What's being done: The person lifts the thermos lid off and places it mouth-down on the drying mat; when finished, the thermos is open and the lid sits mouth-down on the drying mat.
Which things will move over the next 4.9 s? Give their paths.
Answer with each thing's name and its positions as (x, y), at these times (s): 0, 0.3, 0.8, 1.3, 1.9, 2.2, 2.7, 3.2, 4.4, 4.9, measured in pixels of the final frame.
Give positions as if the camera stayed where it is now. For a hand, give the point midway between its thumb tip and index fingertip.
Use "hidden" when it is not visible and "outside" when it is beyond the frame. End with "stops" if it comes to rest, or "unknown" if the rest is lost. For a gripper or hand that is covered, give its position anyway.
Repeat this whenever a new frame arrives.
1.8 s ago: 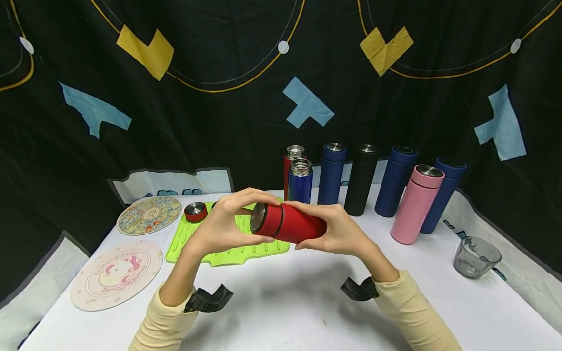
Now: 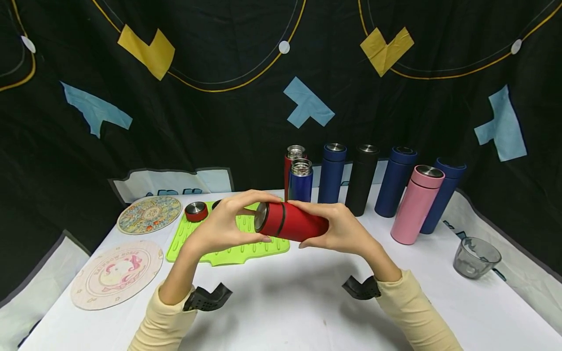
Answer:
red thermos body: (307, 225) (307, 222) (308, 223) (309, 222) (309, 225) (308, 222) (310, 224) (309, 222) (316, 218) (313, 216)
red thermos lid: (270, 218) (270, 214) (271, 214) (269, 211) (271, 218) (270, 212) (271, 218) (270, 214) (253, 206) (247, 199)
left hand: (268, 219) (266, 214) (267, 215) (266, 211) (269, 219) (267, 212) (268, 219) (267, 214) (250, 205) (244, 199)
right hand: (289, 226) (289, 223) (290, 223) (289, 222) (290, 224) (290, 222) (291, 225) (291, 224) (301, 206) (303, 203)

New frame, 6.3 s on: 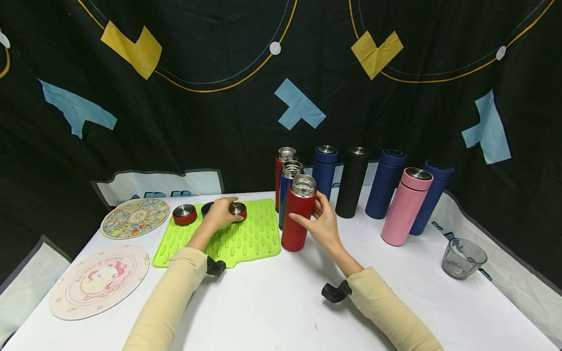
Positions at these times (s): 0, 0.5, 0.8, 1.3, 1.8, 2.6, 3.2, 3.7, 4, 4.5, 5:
navy blue thermos body: (322, 179) (322, 179) (322, 179) (322, 179) (322, 179) (322, 179) (320, 185) (325, 188) (335, 195) (332, 220) (303, 227)
navy blue thermos lid: (326, 153) (326, 153) (326, 153) (326, 153) (326, 153) (326, 153) (326, 155) (328, 157) (336, 160) (329, 176) (275, 202)
left hand: (235, 207) (230, 211) (221, 225) (205, 248) (207, 252) (207, 253) (208, 253) (208, 250) (215, 237) (240, 219) (262, 209)
right hand: (295, 201) (292, 201) (290, 203) (290, 203) (302, 194) (323, 177) (316, 174) (321, 177) (329, 182) (324, 202) (290, 219)

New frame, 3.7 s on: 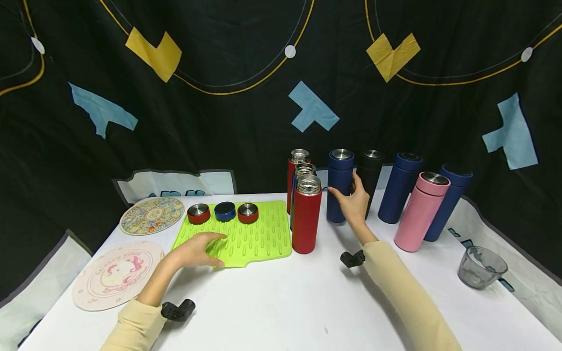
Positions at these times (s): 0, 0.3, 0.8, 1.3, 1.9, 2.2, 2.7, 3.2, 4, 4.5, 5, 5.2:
navy blue thermos body: (339, 190) (348, 197) (344, 220) (316, 224) (311, 229) (311, 229) (315, 229) (314, 225) (316, 228) (325, 238) (318, 230) (318, 230)
navy blue thermos lid: (342, 159) (349, 162) (343, 178) (289, 203) (275, 223) (276, 222) (277, 222) (277, 215) (279, 218) (283, 227) (280, 219) (280, 220)
left hand: (221, 249) (228, 237) (253, 219) (275, 210) (276, 225) (275, 224) (275, 226) (274, 217) (275, 218) (278, 228) (275, 219) (276, 220)
right hand: (333, 179) (341, 185) (336, 204) (302, 221) (293, 230) (294, 231) (296, 230) (298, 227) (300, 231) stops

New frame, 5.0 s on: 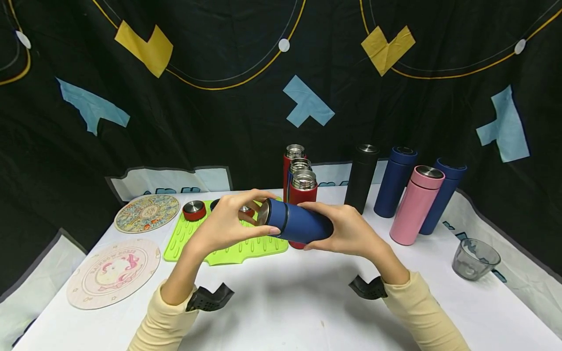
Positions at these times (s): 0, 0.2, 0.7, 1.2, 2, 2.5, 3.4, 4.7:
navy blue thermos body: (310, 225) (310, 226) (315, 231) (312, 227) (311, 225) (318, 233) (326, 213) (334, 183)
navy blue thermos lid: (273, 215) (273, 216) (275, 219) (274, 219) (273, 214) (277, 223) (261, 205) (266, 200)
left hand: (270, 215) (270, 217) (271, 219) (272, 219) (270, 214) (272, 224) (257, 205) (263, 199)
right hand: (296, 228) (295, 229) (296, 229) (296, 229) (296, 227) (298, 230) (313, 210) (329, 172)

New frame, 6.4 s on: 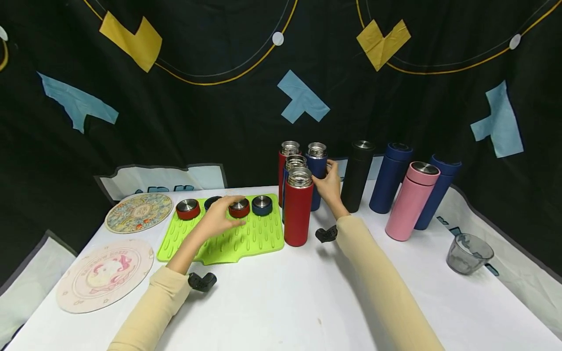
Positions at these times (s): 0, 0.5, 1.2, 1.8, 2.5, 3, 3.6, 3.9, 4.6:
black thermos with lid: (357, 175) (357, 175) (357, 175) (356, 178) (363, 168) (354, 164) (318, 188) (293, 204) (272, 229)
left hand: (238, 209) (212, 240) (201, 252) (201, 253) (201, 252) (203, 245) (237, 206) (245, 199) (245, 225)
right hand: (311, 167) (314, 170) (355, 171) (348, 177) (352, 168) (344, 161) (318, 183) (297, 203) (278, 229)

